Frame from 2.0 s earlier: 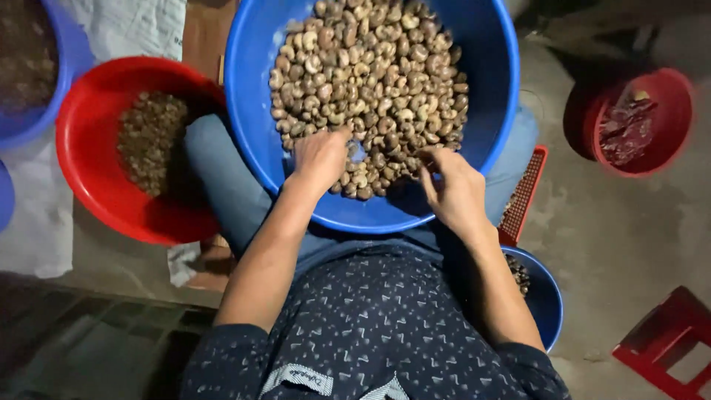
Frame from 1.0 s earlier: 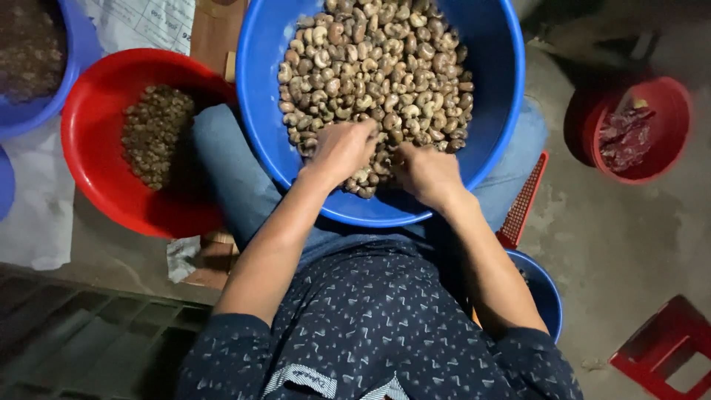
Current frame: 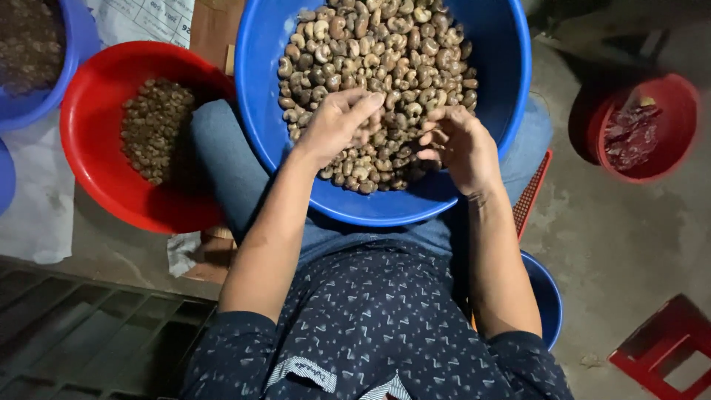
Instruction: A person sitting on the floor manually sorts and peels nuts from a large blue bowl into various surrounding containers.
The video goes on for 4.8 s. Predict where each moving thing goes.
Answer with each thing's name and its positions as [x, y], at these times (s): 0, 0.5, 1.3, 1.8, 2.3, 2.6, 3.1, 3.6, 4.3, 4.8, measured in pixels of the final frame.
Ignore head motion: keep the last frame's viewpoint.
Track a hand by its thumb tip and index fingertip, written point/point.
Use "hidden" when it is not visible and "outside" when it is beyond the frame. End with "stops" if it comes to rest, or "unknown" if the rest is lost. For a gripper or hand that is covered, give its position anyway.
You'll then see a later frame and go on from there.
handful of cashew nuts: [440, 138] [441, 136] [442, 134] hidden hidden hidden [398, 151] [392, 158] [383, 140] [519, 191]
left hand: [381, 97]/[380, 119] [366, 136]/[373, 128] [376, 97]/[373, 114] [356, 151]/[352, 136] [360, 150]/[350, 128] [363, 139]/[352, 124] [369, 112]/[369, 104] [369, 114]/[374, 112] [396, 140]/[405, 120] [388, 151]/[399, 147]
right hand: [451, 113]/[430, 113] [411, 145]/[411, 131] [456, 104]/[432, 108] [404, 145]/[408, 133] [399, 139]/[400, 136] [390, 139]/[401, 141] [410, 118]/[396, 138] [389, 135]/[385, 148] [405, 105]/[388, 110] [548, 162]/[524, 171]

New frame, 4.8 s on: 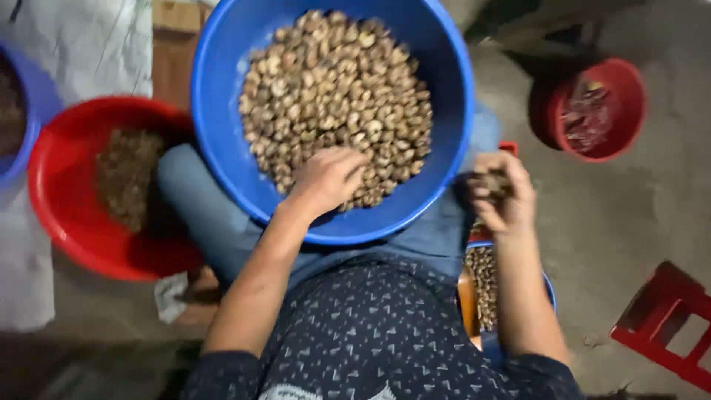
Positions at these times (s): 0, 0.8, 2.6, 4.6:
handful of cashew nuts: [490, 186] [488, 307] hidden hidden
left hand: [358, 164]/[368, 159] [385, 160]/[391, 153] [350, 149]/[352, 142] [355, 146]/[351, 143]
right hand: [512, 155]/[492, 165] [481, 294]/[498, 288] unknown

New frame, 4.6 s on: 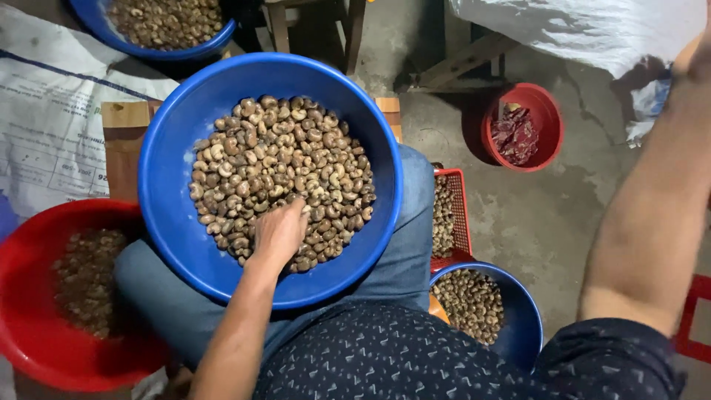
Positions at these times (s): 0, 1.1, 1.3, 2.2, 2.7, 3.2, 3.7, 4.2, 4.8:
left hand: [305, 216]/[301, 214] [302, 248]/[296, 246] [291, 230]/[284, 231] [275, 248]/[262, 251] [270, 234]/[272, 235] [267, 221]/[263, 232] [253, 237]/[245, 248] [260, 245]/[253, 234] [234, 225]/[235, 214]
right hand: [672, 56]/outside [334, 237]/[337, 230] [330, 239]/[332, 230] [304, 246]/[302, 230] [302, 216]/[298, 215] [290, 250]/[292, 244] [274, 266]/[287, 253] [283, 253]/[288, 243] [299, 205]/[297, 209]

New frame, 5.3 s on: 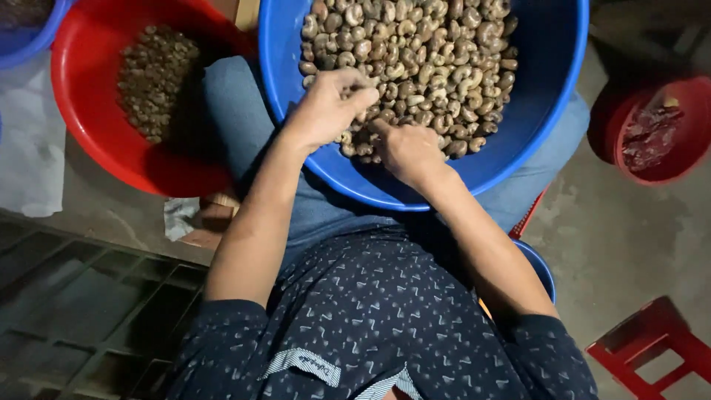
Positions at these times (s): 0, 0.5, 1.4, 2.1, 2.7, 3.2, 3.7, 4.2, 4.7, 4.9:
handful of cashew nuts: hidden hidden hidden hidden [380, 108] [422, 125] [538, 234] [491, 304] hidden hidden
left hand: [372, 96]/[376, 96] [354, 128]/[351, 125] [360, 118]/[359, 103] [355, 100]/[344, 88] [403, 100]/[400, 82] [419, 104]/[418, 83] [385, 126]/[399, 107] [422, 110]/[438, 87] [414, 129]/[412, 113] [422, 123]/[418, 113]
right hand: [378, 142]/[380, 127] [407, 146]/[409, 141] [385, 104]/[381, 91] [368, 108]/[370, 91] [393, 71]/[364, 82] [447, 86]/[424, 103] [563, 214]/[542, 218] [506, 279]/[507, 293] [585, 190]/[608, 180] [484, 134]/[492, 116]

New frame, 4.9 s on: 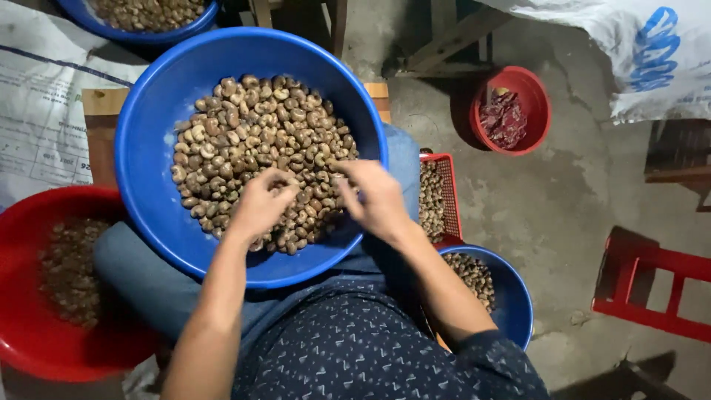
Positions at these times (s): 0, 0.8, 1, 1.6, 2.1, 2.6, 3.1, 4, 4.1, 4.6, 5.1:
handful of cashew nuts: hidden hidden hidden hidden hidden hidden [327, 183] [341, 170] [342, 169] [350, 161] [326, 162]
handful of cashew nuts: hidden hidden hidden hidden hidden [269, 183] [264, 183] [254, 185] [253, 185] hidden hidden
left hand: [299, 193]/[295, 187] [274, 194]/[271, 191] [278, 199]/[275, 190] [284, 199]/[289, 195] [310, 181]/[307, 183] [266, 159]/[275, 174] [301, 186]/[298, 182] [252, 172]/[262, 171] [247, 167]/[267, 166] [292, 183]/[291, 183] [287, 176]/[283, 175]
right hand: [339, 181]/[335, 167] [316, 205]/[309, 194] [316, 215]/[308, 205] [339, 179]/[331, 167] [329, 176]/[325, 164] [323, 189]/[318, 179] [323, 177]/[317, 167] [320, 173]/[320, 148] [319, 173]/[326, 152] [344, 133]/[342, 147] [300, 171]/[301, 153]

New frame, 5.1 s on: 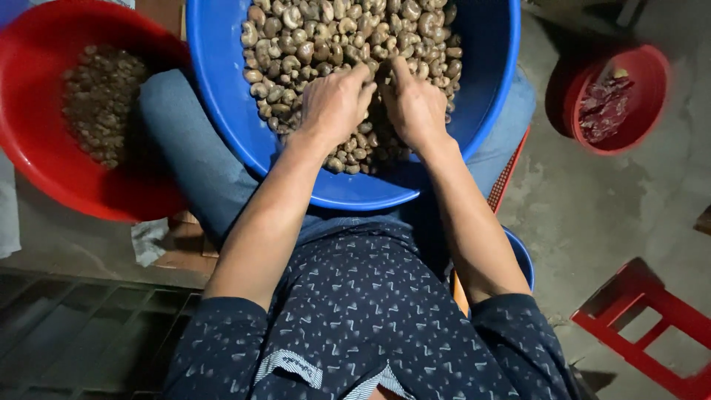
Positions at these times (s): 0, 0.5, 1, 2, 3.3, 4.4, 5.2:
handful of cashew nuts: [439, 91] [408, 81] [465, 104] hidden hidden hidden [522, 107]
left hand: [367, 86]/[364, 83] [365, 81]/[363, 79] [371, 66]/[371, 67] [392, 66]/[394, 74] [391, 104]/[402, 79] [401, 80]/[397, 77] [406, 125]/[406, 132]
right hand: [387, 87]/[399, 64] [404, 86]/[401, 71] [493, 68]/[475, 92] [434, 89]/[450, 82] [434, 110]/[448, 103] [451, 122]/[457, 123] [546, 92]/[521, 87]

